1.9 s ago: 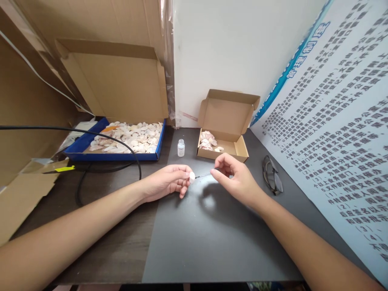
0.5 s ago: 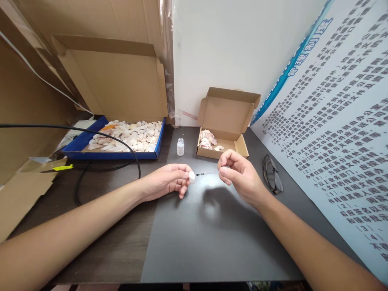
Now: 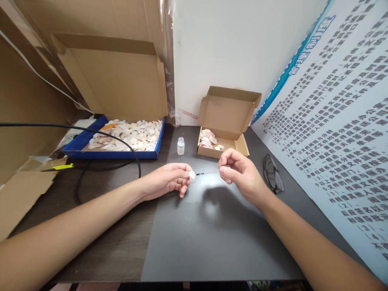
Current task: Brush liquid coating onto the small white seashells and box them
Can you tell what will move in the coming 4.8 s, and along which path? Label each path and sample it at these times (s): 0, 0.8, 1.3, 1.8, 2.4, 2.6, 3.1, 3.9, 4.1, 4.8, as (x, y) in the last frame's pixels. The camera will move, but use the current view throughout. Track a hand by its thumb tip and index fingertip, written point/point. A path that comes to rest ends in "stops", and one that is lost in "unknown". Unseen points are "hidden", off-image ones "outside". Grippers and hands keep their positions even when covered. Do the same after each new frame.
right hand: (215, 170)/(222, 169) (209, 174)/(216, 173) (217, 170)/(225, 171) (211, 177)/(220, 175) (209, 176)/(218, 175) (210, 174)/(219, 173) (211, 172)/(219, 172) (209, 174)/(216, 172) (211, 170)/(218, 170) (208, 175)/(214, 173)

